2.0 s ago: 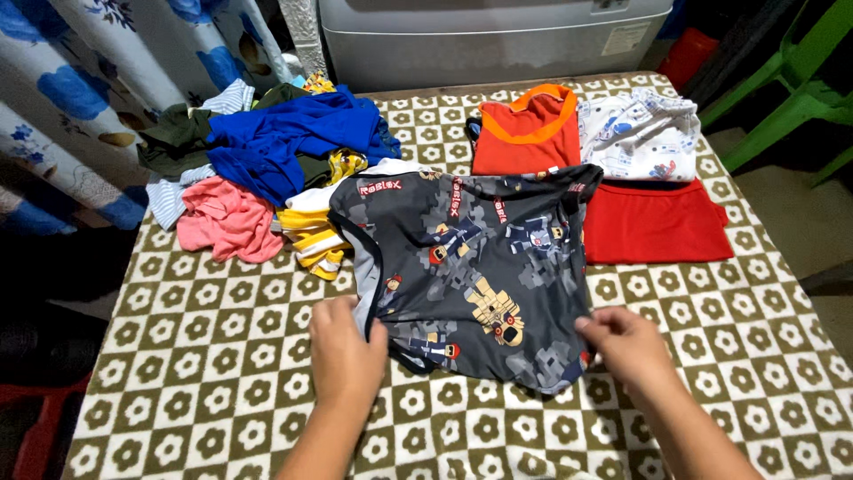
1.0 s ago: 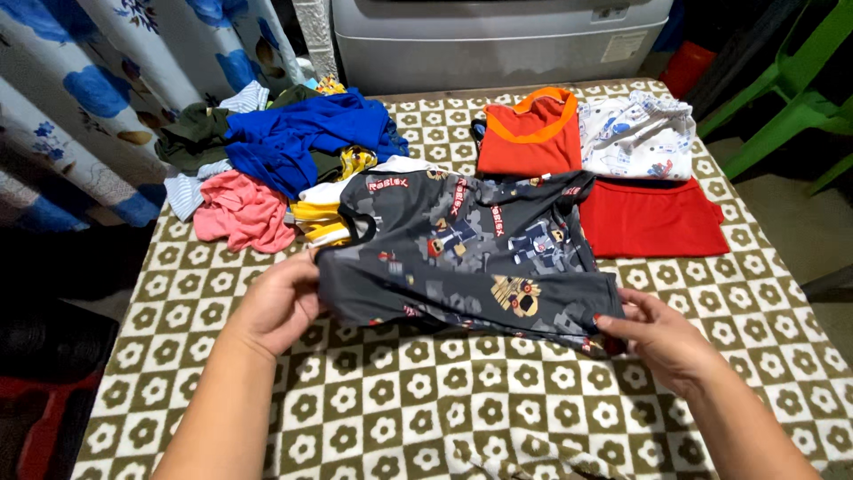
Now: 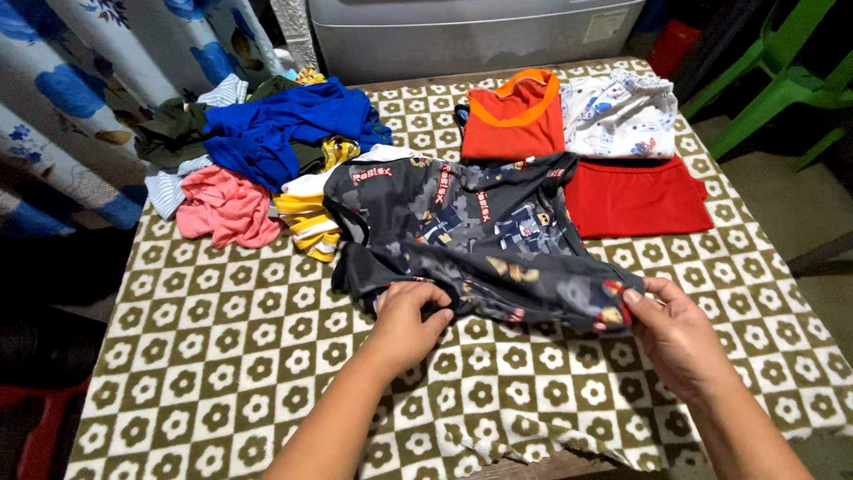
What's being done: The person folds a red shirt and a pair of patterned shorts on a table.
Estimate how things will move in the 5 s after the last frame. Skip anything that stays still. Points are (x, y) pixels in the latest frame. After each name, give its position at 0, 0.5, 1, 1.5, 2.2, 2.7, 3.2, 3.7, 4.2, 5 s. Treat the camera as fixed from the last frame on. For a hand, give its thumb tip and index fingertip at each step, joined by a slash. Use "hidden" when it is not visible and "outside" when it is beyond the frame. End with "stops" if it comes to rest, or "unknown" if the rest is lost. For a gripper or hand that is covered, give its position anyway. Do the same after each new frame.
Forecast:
gray Roblox print tank top: (467, 243) (468, 271) (478, 308) (476, 310) (460, 315) (446, 314) (452, 315) (471, 297) (485, 267) (582, 186)
left hand: (447, 318)/(442, 306) (442, 333)/(451, 307) (427, 406)/(448, 399) (372, 307)/(357, 306) (362, 227)/(327, 208) (316, 231)/(302, 214) (400, 244)/(387, 235) (414, 231)/(388, 219) (414, 229)/(413, 253) (469, 269)/(480, 303)
right hand: (633, 294)/(627, 289) (620, 354)/(607, 347) (633, 413)/(637, 424) (560, 307)/(593, 293) (549, 235)/(575, 239) (578, 231)/(583, 238) (550, 220)/(563, 215) (595, 166)/(581, 174) (653, 70)/(643, 81) outside

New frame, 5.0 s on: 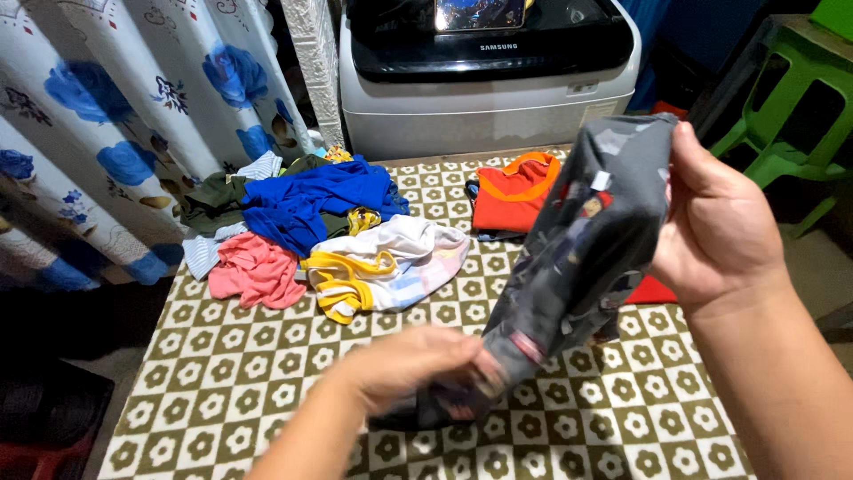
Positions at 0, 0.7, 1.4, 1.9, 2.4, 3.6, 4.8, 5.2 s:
gray Roblox print tank top: (566, 273) (570, 264) (565, 268) (546, 258) (551, 262) (519, 327) (527, 252) (493, 256)
left hand: (471, 346)/(483, 378) (533, 368)/(520, 307) (440, 257)/(438, 255) (494, 331)/(486, 368) (500, 384)/(502, 369) (399, 322)/(391, 307) (429, 271)/(447, 193) (415, 243)/(415, 230)
right hand: (687, 122)/(644, 130) (695, 121)/(646, 118) (709, 138)/(668, 140) (654, 135)/(607, 127) (676, 137)/(627, 131) (695, 207)/(679, 212) (739, 141)/(725, 150) (672, 191)/(674, 152)

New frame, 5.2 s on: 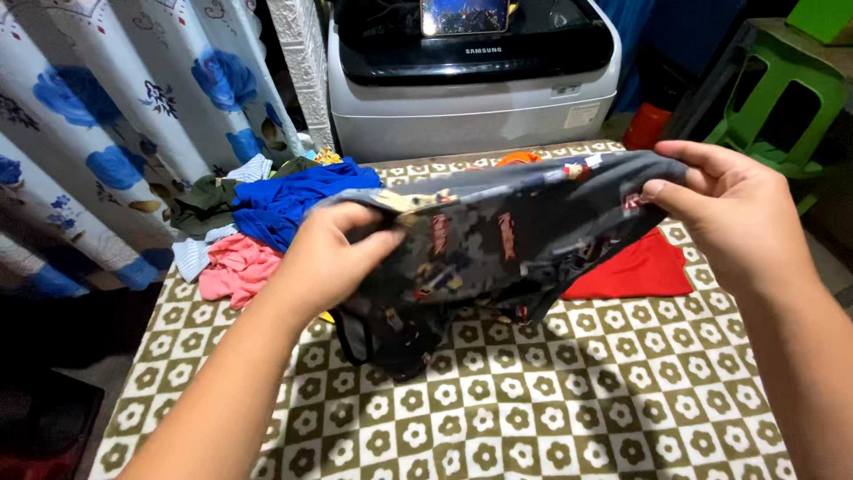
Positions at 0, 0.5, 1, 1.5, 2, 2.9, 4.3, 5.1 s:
gray Roblox print tank top: (480, 247) (451, 259) (465, 251) (473, 274) (464, 284) (474, 150) (459, 349) (463, 352)
left hand: (402, 234)/(404, 221) (351, 259)/(332, 245) (296, 252)/(295, 229) (271, 218)/(261, 195) (312, 230)/(328, 255) (244, 100)/(256, 115) (318, 417)/(288, 410) (413, 414)/(404, 392)
right hand: (652, 181)/(654, 144) (663, 200)/(681, 195) (679, 173)/(679, 154) (650, 241)/(637, 226) (617, 255)/(598, 261) (704, 104)/(675, 122) (597, 384)/(605, 386) (598, 368)/(603, 373)

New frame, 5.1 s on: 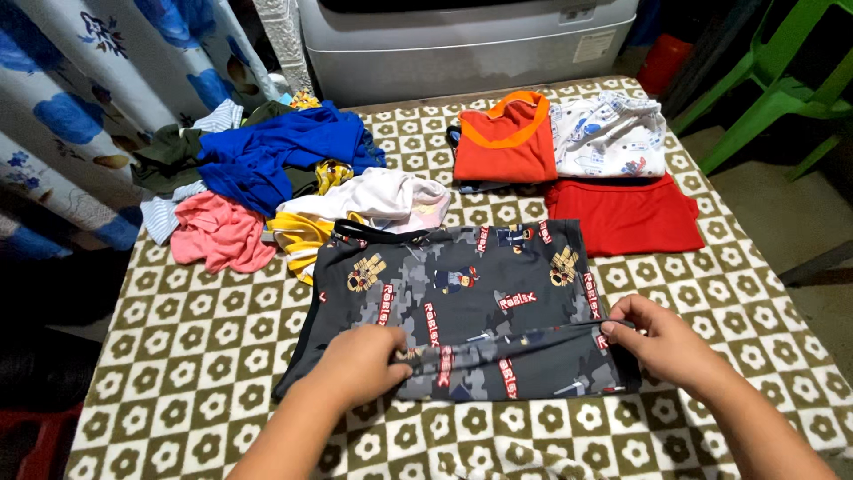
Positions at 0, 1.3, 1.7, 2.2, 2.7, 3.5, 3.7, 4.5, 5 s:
gray Roblox print tank top: (460, 313) (454, 309) (453, 307) (453, 300) (452, 302) (460, 296) (455, 297) (455, 313) (457, 310)
left hand: (407, 378)/(398, 355) (427, 340)/(381, 363) (416, 341)/(413, 355) (351, 342)/(329, 323) (317, 335)/(310, 324) (313, 280)/(306, 288) (336, 320)/(300, 343) (320, 343)/(286, 362) (490, 383)/(487, 348)
right hand: (602, 329)/(607, 333) (606, 330)/(595, 320) (598, 330)/(585, 311) (578, 328)/(577, 292) (605, 319)/(595, 285) (606, 300)/(601, 279) (595, 305)/(628, 282) (609, 350)/(626, 328) (491, 351)/(488, 327)

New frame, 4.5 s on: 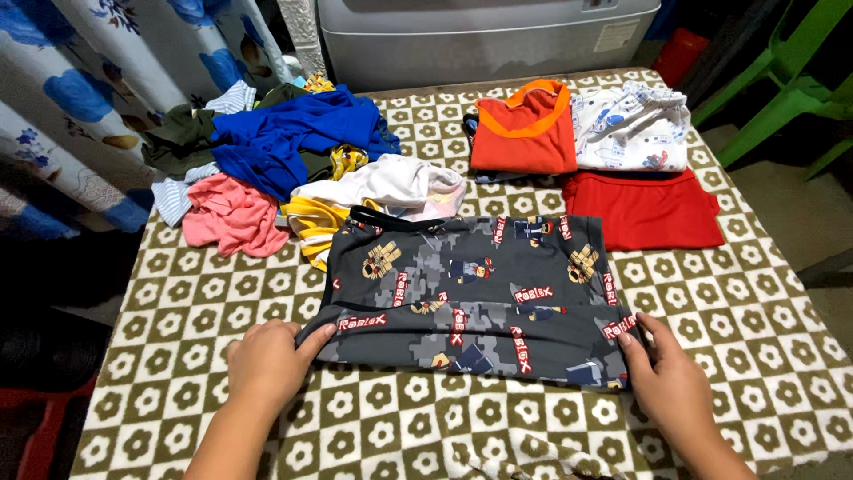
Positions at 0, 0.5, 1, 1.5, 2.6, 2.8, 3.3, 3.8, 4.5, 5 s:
gray Roblox print tank top: (469, 300) (473, 297) (469, 292) (464, 295) (467, 297) (465, 292) (466, 300) (466, 292) (465, 319) (466, 323)
left hand: (333, 327)/(298, 345) (505, 370)/(503, 336) (406, 341)/(407, 299) (389, 348)/(382, 297) (375, 323)/(371, 277) (371, 254)/(364, 216) (364, 232)/(347, 213) (331, 212)/(326, 206) (313, 314)/(314, 307) (318, 283)/(317, 300)
right hand: (623, 340)/(641, 319) (506, 338)/(503, 315) (543, 344)/(542, 299) (576, 310)/(586, 304) (559, 317)/(560, 278) (561, 242)/(556, 215) (562, 230)/(567, 221) (608, 218)/(611, 211) (631, 341)/(625, 326) (624, 363)/(617, 346)

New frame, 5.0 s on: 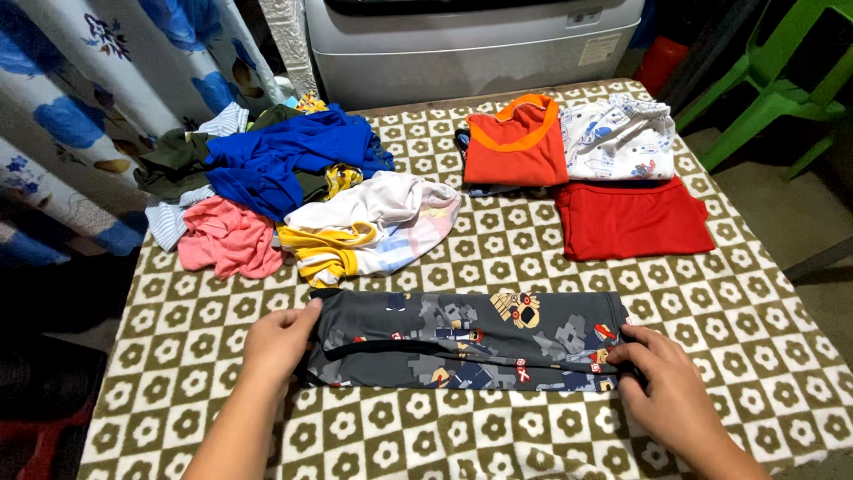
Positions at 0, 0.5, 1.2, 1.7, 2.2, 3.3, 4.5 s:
left hand: (316, 306)/(315, 324) (323, 277)/(315, 297) (317, 283)/(298, 296) (467, 355)/(457, 353) (437, 363)/(418, 349) (442, 358)/(436, 365) (324, 339)/(331, 346)
right hand: (626, 377)/(618, 360) (542, 334)/(540, 302) (527, 352)/(536, 300) (555, 328)/(553, 312) (627, 361)/(638, 354) (644, 359)/(642, 362) (642, 377)/(645, 378)

